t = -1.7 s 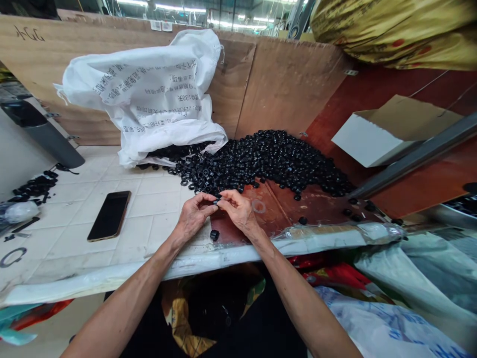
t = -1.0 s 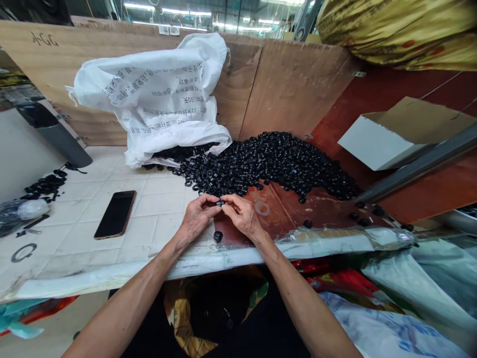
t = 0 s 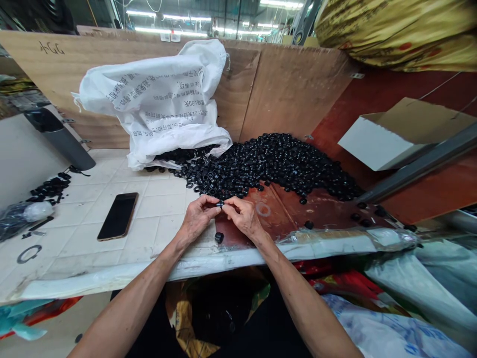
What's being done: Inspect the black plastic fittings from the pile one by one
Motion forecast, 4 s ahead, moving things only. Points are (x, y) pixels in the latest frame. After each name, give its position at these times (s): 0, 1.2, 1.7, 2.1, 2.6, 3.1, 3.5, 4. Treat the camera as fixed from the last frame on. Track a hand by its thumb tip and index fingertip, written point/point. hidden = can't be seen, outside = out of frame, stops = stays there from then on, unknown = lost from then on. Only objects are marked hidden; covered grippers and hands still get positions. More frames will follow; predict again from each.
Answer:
black plastic fitting: (220, 204) (220, 205) (223, 211) (215, 244) stops
left hand: (222, 210)/(218, 203) (222, 210)/(218, 204) (220, 215)/(223, 212) (220, 213)/(212, 219) (214, 211)/(214, 211) (214, 215)/(213, 209) (214, 217)/(219, 210) (214, 218)/(217, 210)
right hand: (225, 205)/(225, 210) (223, 208)/(222, 206) (224, 208)/(226, 215) (236, 205)/(235, 200) (229, 210)/(227, 208) (231, 207)/(222, 195) (232, 207)/(223, 197) (231, 208)/(225, 203)

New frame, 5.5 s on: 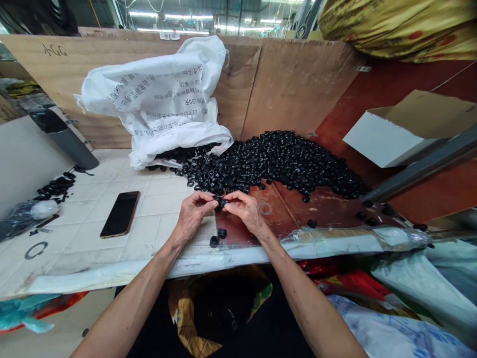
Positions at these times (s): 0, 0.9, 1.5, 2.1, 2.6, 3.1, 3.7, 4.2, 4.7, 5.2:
black plastic fitting: (219, 202) (219, 202) (219, 203) (219, 204) (220, 205) (221, 202) (223, 208) (228, 221) stops
left hand: (218, 203)/(213, 202) (221, 210)/(218, 203) (221, 209)/(218, 203) (221, 209)/(219, 204) (220, 209)/(221, 203) (221, 207)/(219, 202) (223, 212)/(223, 208) (226, 222)/(230, 219) (226, 223)/(230, 219) (230, 222)/(229, 218)
right hand: (225, 206)/(225, 200) (224, 205)/(223, 202) (224, 205)/(222, 200) (224, 204)/(221, 203) (225, 202)/(225, 209) (226, 204)/(221, 203) (225, 213)/(226, 209) (229, 220)/(232, 226) (230, 215)/(231, 224) (231, 224)/(231, 220)

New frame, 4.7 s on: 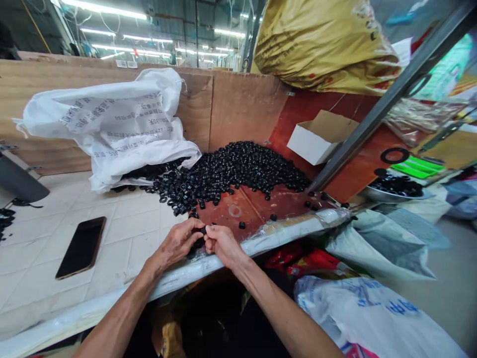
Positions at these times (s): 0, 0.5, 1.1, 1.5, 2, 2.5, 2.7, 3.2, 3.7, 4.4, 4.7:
black plastic fitting: (203, 231) (203, 229) (197, 241) (185, 252) stops
left hand: (200, 233)/(204, 230) (203, 232)/(203, 228) (203, 242)/(205, 242) (194, 224)/(188, 222) (192, 223)/(194, 217) (196, 227)/(201, 220) (197, 225)/(201, 223) (200, 223)/(200, 220) (199, 223)/(199, 217) stops
right hand: (204, 226)/(206, 234) (205, 234)/(205, 230) (238, 227)/(240, 224) (227, 228)/(225, 224) (208, 233)/(203, 231) (206, 226)/(201, 223) (205, 227)/(200, 226) (204, 222)/(202, 220) (201, 223)/(199, 224) (204, 221)/(201, 216) (203, 220)/(200, 218)

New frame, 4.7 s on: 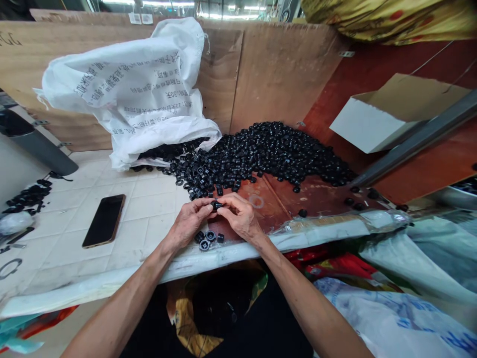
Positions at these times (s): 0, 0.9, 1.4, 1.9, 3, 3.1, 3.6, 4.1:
black plastic fitting: (216, 205) (216, 206) (217, 207) (216, 206) (215, 208) (213, 209) (198, 238) (198, 238)
left hand: (217, 208)/(217, 202) (218, 213)/(215, 206) (219, 213)/(216, 205) (217, 213)/(215, 204) (215, 215)/(212, 206) (213, 216)/(211, 206) (200, 224)/(195, 231) (212, 209)/(214, 205)
right hand: (220, 208)/(217, 205) (220, 208)/(219, 205) (221, 208)/(219, 201) (220, 210)/(225, 216) (217, 212)/(218, 211) (215, 214)/(216, 211) (220, 241)/(217, 240) (221, 203)/(222, 204)

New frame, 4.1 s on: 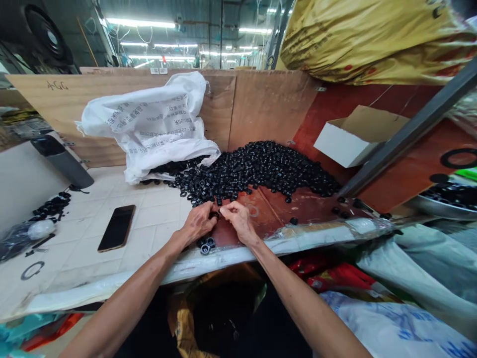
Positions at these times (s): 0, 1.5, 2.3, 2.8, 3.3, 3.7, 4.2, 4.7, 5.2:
black plastic fitting: (216, 213) (216, 210) (216, 208) (216, 209) (217, 211) (217, 210) (216, 210) (216, 211) (210, 232)
left hand: (213, 217)/(216, 214) (217, 215)/(217, 209) (217, 214)/(216, 208) (216, 215)/(216, 209) (217, 215)/(217, 209) (217, 216)/(217, 209) (215, 215)/(216, 208) (216, 215)/(216, 209) (213, 223)/(206, 228)
right hand: (221, 211)/(223, 212) (217, 211)/(216, 209) (221, 211)/(219, 207) (220, 211)/(217, 210) (219, 211)/(217, 215) (219, 211)/(218, 210) (221, 211)/(221, 221) (218, 214)/(217, 212) (232, 208)/(229, 201)

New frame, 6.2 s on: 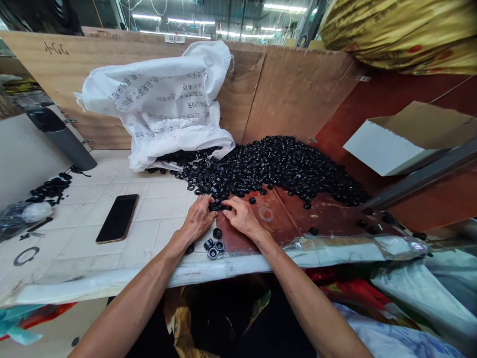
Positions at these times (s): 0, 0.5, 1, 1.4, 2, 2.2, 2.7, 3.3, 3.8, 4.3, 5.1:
black plastic fitting: hidden (218, 207) (223, 204) (223, 202) (223, 206) (223, 202) (222, 202) (223, 203) (223, 208) (214, 236) (214, 236)
left hand: (213, 212)/(214, 204) (215, 209)/(216, 205) (218, 210)/(217, 210) (225, 209)/(223, 202) (226, 211)/(225, 205) (226, 210)/(224, 204) (224, 209)/(222, 202) (225, 209)/(224, 204) (222, 212)/(224, 208) (216, 207)/(214, 207) (209, 203)/(212, 204)
right hand: (227, 211)/(221, 206) (227, 210)/(227, 208) (229, 206)/(227, 199) (226, 206)/(225, 200) (228, 203)/(228, 213) (227, 205)/(225, 206) (226, 208)/(227, 209) (226, 207)/(226, 205) (226, 205)/(226, 209) (227, 209)/(224, 201) (224, 210)/(221, 212)

